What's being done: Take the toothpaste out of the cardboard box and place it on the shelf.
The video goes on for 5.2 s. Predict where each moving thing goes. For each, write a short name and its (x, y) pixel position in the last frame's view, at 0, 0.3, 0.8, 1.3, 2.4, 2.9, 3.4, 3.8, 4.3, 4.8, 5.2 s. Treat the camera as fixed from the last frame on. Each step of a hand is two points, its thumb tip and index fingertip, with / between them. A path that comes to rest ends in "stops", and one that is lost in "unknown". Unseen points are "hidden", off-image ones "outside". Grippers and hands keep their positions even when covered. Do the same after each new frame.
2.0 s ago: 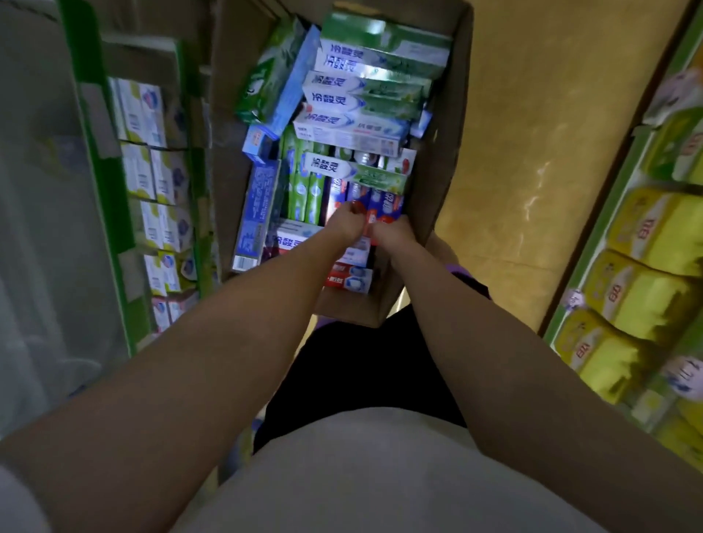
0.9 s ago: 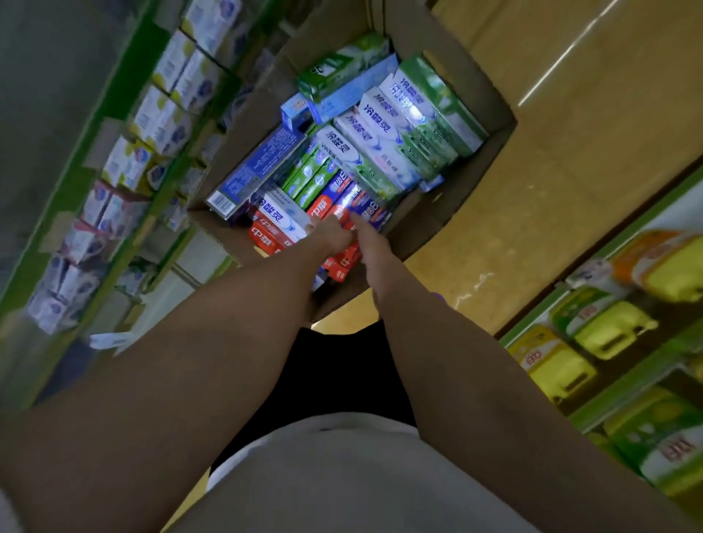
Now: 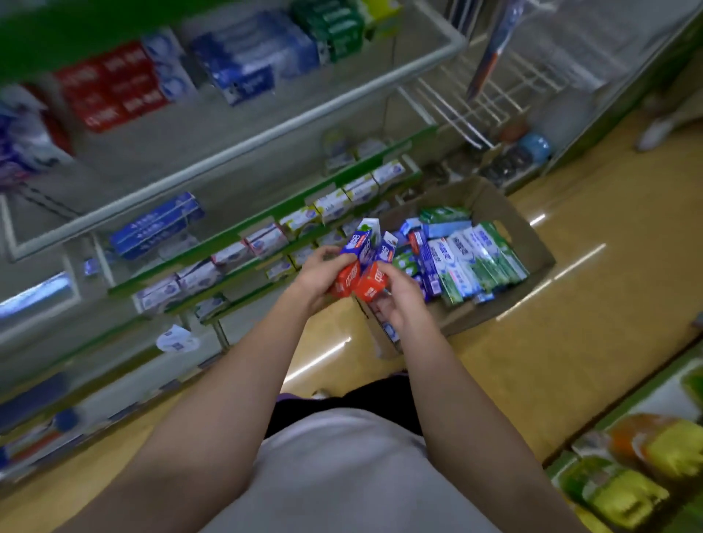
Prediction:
bunch of red and blue toothpaste boxes: (366, 265) (331, 250) (263, 204) (177, 227) (31, 188) (45, 199) (36, 204) (43, 198) (56, 183) (59, 186) (44, 179)
left hand: (356, 256)/(346, 251) (304, 249)/(304, 254) (245, 219)/(236, 219) (151, 251)/(142, 240) outside outside outside outside outside outside outside
right hand: (372, 266)/(372, 268) (335, 259)/(324, 251) (260, 199)/(256, 201) (153, 220)/(185, 218) outside/(23, 194) (13, 214)/(38, 214) (31, 189)/(55, 154) (42, 203)/(55, 178) (59, 169)/(89, 164) (63, 167)/(81, 150) (66, 185)/(87, 159)

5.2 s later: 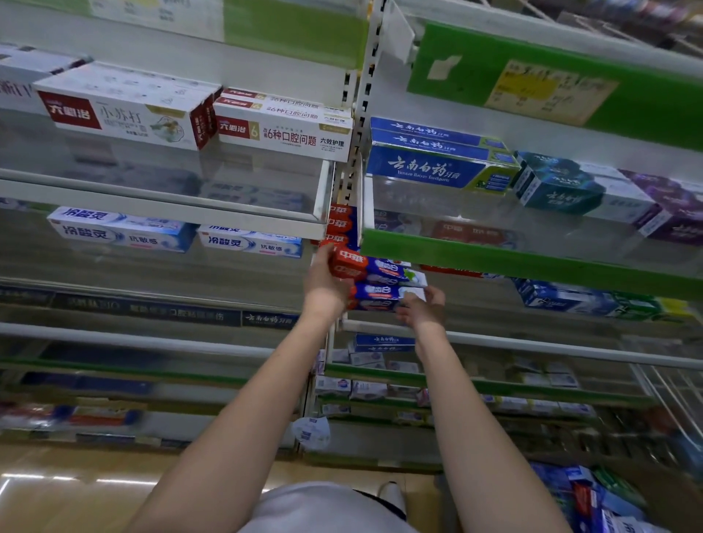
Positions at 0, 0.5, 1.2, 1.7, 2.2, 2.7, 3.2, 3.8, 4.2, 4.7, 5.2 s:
bunch of red and blue toothpaste boxes: (379, 280) (361, 282) stops
red and blue toothpaste box: (584, 501) (584, 501) (584, 501) (584, 501) (584, 501) (584, 501) (584, 501) (584, 501) (584, 501) (584, 501) outside
left hand: (354, 274)/(345, 251) (330, 294)/(319, 266) (323, 287)/(316, 272) (402, 366)/(397, 378) (485, 448)/(484, 478) outside outside outside outside outside outside
right hand: (406, 301)/(422, 290) (378, 299)/(402, 284) (393, 302)/(412, 294) (436, 372)/(435, 370) (504, 472)/(506, 488) outside outside outside outside outside outside

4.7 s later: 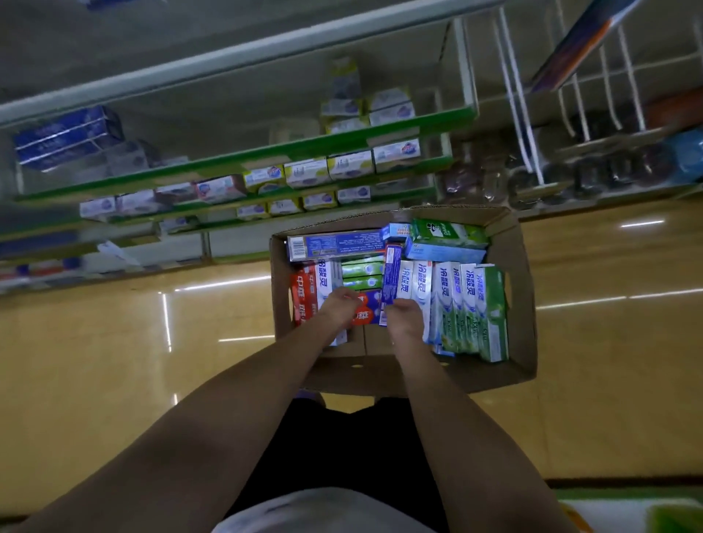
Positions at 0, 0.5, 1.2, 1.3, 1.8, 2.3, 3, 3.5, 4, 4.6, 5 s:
red and blue toothpaste box: (390, 284) (385, 288) (316, 306) (303, 302) outside outside outside outside outside outside outside
left hand: (361, 301)/(362, 301) (374, 291)/(380, 303) (311, 314)/(309, 318) (298, 315)/(303, 320) (138, 322)/(151, 322) outside outside outside outside outside outside
right hand: (388, 310)/(387, 308) (384, 305)/(383, 294) (328, 326)/(315, 313) (314, 329)/(306, 310) (128, 338)/(147, 334) outside outside outside outside outside outside

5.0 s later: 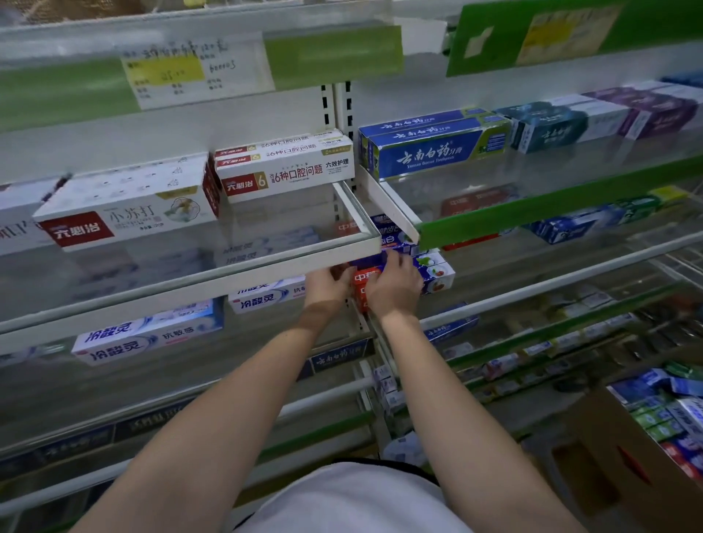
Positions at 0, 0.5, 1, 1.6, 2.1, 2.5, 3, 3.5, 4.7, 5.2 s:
bunch of red and blue toothpaste boxes: (428, 273) (428, 273) (428, 273) (428, 273) (428, 273) (428, 273) (428, 273) (428, 273) (428, 273) (399, 279)
left hand: (350, 268)/(348, 271) (347, 264)/(345, 272) (361, 289)/(367, 274) (355, 290)/(367, 259) (383, 330)/(393, 311) (479, 429)/(486, 409) (478, 413)/(474, 391) (378, 339)/(361, 324) (360, 266)/(353, 253) (365, 266)/(350, 259)
right hand: (377, 271)/(388, 256) (374, 281)/(384, 244) (380, 285)/(385, 261) (379, 278)/(380, 255) (409, 323)/(406, 307) (505, 452)/(500, 434) (512, 426)/(503, 402) (409, 344)/(402, 315) (385, 263)/(389, 248) (425, 261)/(438, 252)

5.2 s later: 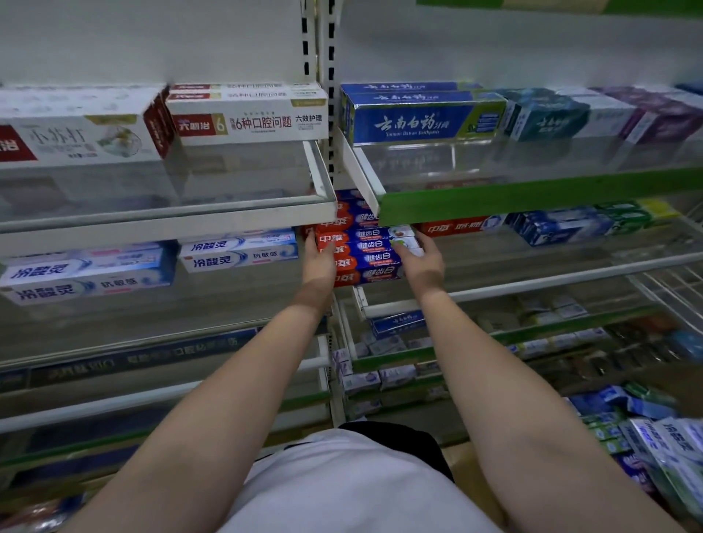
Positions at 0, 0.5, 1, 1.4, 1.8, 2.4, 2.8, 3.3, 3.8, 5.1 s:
left hand: (332, 240)/(319, 231) (340, 242)/(323, 228) (329, 280)/(328, 274) (426, 303)/(434, 306) (557, 346)/(564, 354) (660, 408)/(666, 419) (691, 421)/(696, 426) outside outside (694, 453)/(656, 467)
right hand: (397, 244)/(413, 237) (399, 245)/(407, 235) (429, 274)/(432, 271) (470, 307)/(465, 305) (581, 356)/(584, 355) (672, 457)/(667, 455) outside outside outside (687, 475)/(677, 485)

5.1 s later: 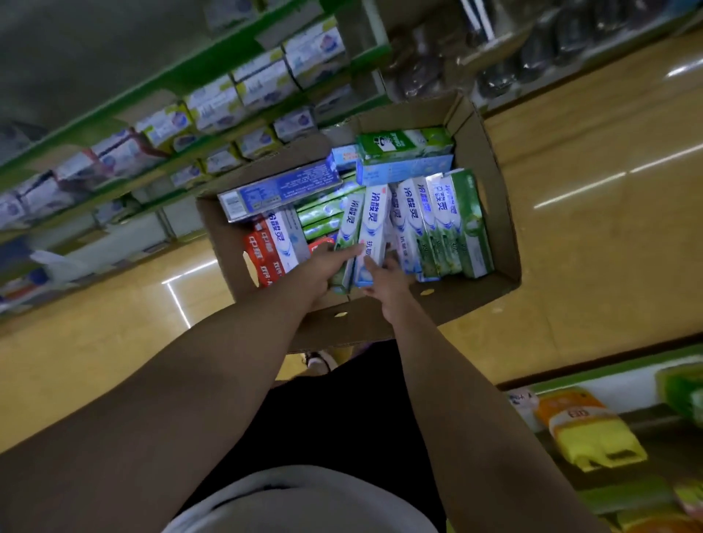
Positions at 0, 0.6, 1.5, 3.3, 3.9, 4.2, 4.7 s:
white and blue toothpaste box: (373, 233) (193, 265) outside outside outside outside outside
green and white toothpaste box: (347, 238) (167, 279) outside outside outside outside outside
left hand: (370, 239)/(350, 248) (166, 279)/(198, 279) outside outside outside outside outside
right hand: (367, 257)/(370, 261) (208, 301)/(219, 294) outside outside outside outside outside

